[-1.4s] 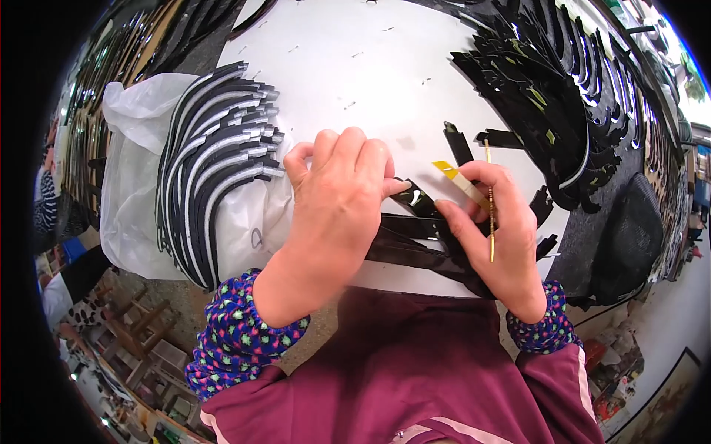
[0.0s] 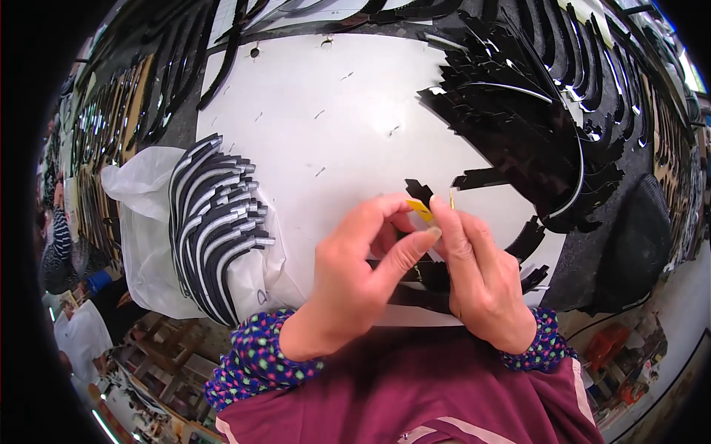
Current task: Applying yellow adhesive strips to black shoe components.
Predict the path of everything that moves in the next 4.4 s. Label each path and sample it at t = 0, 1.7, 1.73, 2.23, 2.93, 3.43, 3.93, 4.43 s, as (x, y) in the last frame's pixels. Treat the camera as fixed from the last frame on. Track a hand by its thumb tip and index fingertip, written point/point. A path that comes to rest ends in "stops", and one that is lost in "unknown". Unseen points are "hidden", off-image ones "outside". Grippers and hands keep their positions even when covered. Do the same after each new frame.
yellow strip with pale tape wrap: (425, 214) (427, 208) (427, 208) (430, 209) (440, 215) (440, 216) (431, 194) (443, 217)
thin gold marking pen: (452, 205) (455, 250) (455, 250) (452, 250) (512, 212) (482, 189) (480, 185) (468, 215)
glossy black shoe strip: (423, 200) (434, 204) (434, 204) (436, 204) (446, 215) (445, 229) (444, 231) (446, 217)
left hand: (418, 233)/(416, 212) (383, 239)/(403, 210) (383, 239)/(402, 211) (382, 237)/(405, 211) (375, 234)/(422, 203) (379, 232)/(429, 200) stops
right hand: (447, 238)/(448, 186) (442, 231)/(441, 213) (442, 232)/(441, 213) (440, 234)/(438, 212) (477, 189)/(458, 164) (444, 177)/(438, 181) (433, 178)/(435, 179) (440, 203)/(442, 191)

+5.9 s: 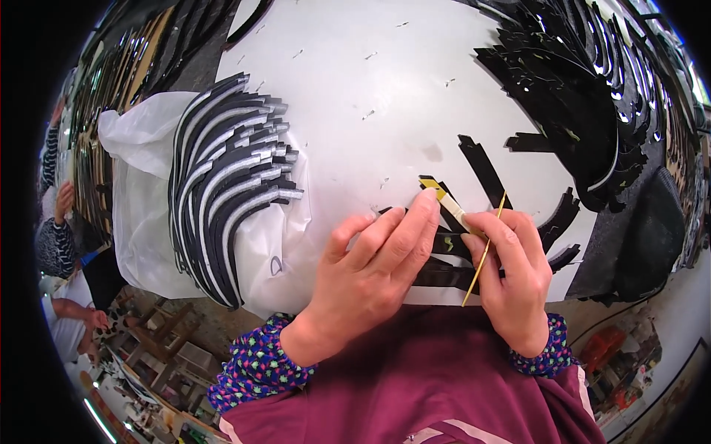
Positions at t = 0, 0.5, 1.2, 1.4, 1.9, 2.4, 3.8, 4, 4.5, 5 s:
thin gold marking pen: (485, 249) (479, 252) (474, 254) (473, 254) (478, 254) (475, 255) (507, 207) stops
glossy black shoe strip: (450, 216) (448, 215) (453, 206) (454, 207) (454, 207) (451, 205) (455, 193) (455, 194) (444, 203) (442, 202)
left hand: (404, 246)/(425, 212) (407, 245)/(423, 215) (404, 245)/(425, 213) (403, 245)/(426, 213) (399, 243)/(431, 205) (398, 244)/(442, 210) stops
right hand: (473, 235)/(474, 213) (464, 237)/(470, 216) (464, 236)/(466, 219) (464, 236)/(466, 218) (464, 239)/(473, 213) (464, 239)/(469, 213) (470, 191)/(459, 191) (470, 192)/(460, 190) (464, 191)/(456, 190) (460, 190)/(453, 188)

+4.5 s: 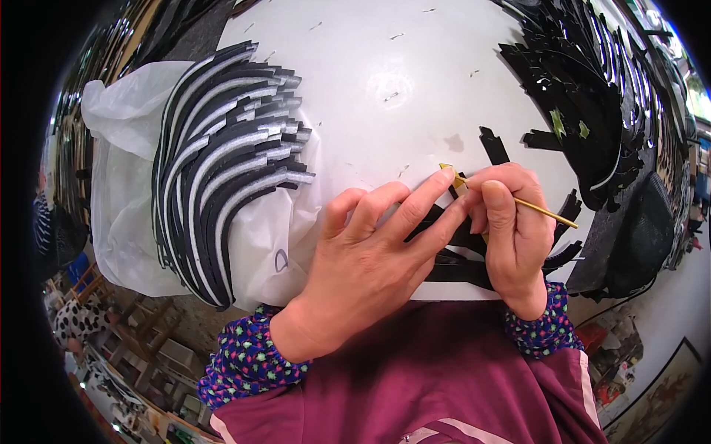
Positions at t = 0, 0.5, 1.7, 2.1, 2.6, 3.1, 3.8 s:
yellow strip with pale tape wrap: (462, 192) (460, 191) (487, 171) (484, 168) (478, 192) (443, 187) (436, 212)
thin gold marking pen: (521, 202) (520, 201) (492, 230) (503, 221) (522, 243) (490, 227) (461, 262)
glossy black shoe strip: (457, 194) (455, 194) (459, 203) (459, 203) (467, 191) (476, 190) (476, 190)
glossy black shoe strip: hidden hidden (432, 203) (432, 203) (434, 185) (417, 212) (430, 220)
left hand: (407, 238)/(456, 205) (406, 238)/(454, 205) (417, 253)/(423, 230) (423, 257)/(445, 219) (441, 247)/(453, 212) (415, 259)/(416, 217) (403, 265)/(403, 225)
right hand: (482, 183)/(473, 181) (478, 181)/(469, 179) (475, 205)/(487, 189) (493, 199)/(500, 184) (488, 209)/(498, 196) (470, 202)/(471, 188) (457, 234)/(464, 219)

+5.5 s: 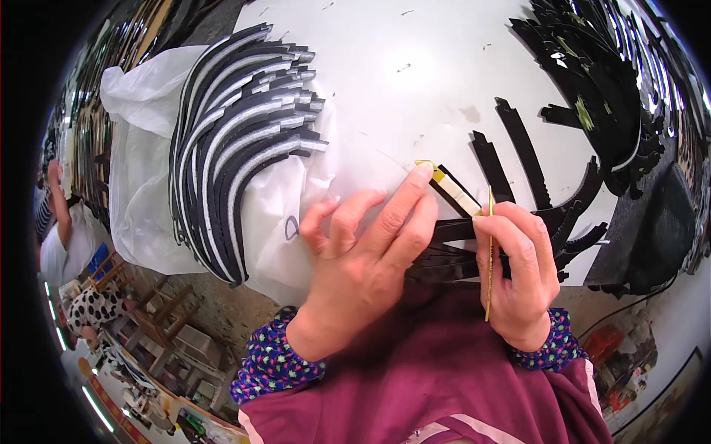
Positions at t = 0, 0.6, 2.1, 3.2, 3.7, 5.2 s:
yellow strip with pale tape wrap: (455, 192) (459, 197) hidden (461, 135) (480, 137) (492, 150)
thin gold marking pen: (490, 253) (491, 257) (505, 184) (489, 184) (514, 185) (528, 195)
glossy black shoe strip: (453, 198) (466, 194) hidden (458, 162) stops
left hand: (400, 228)/(423, 207) (400, 225)/(441, 189) unknown
right hand: (484, 228)/(486, 209) (481, 234)/(483, 217) (454, 172)/(453, 170) (469, 165)/(476, 153) (491, 161)/(499, 149) (506, 169)/(516, 154)

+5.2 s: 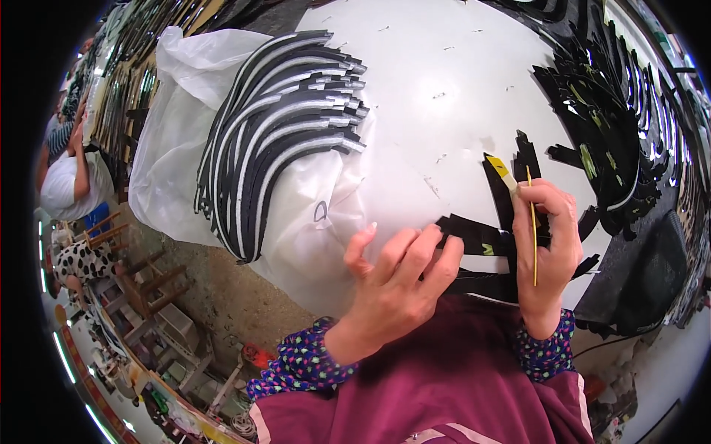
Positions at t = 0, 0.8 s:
yellow strip with pale tape wrap: (509, 182) (488, 198)
thin gold marking pen: (534, 225) (518, 239)
left hand: (431, 261)/(451, 241) (477, 250)/(468, 226)
right hand: (518, 201)/(529, 188) (500, 222)/(505, 209)

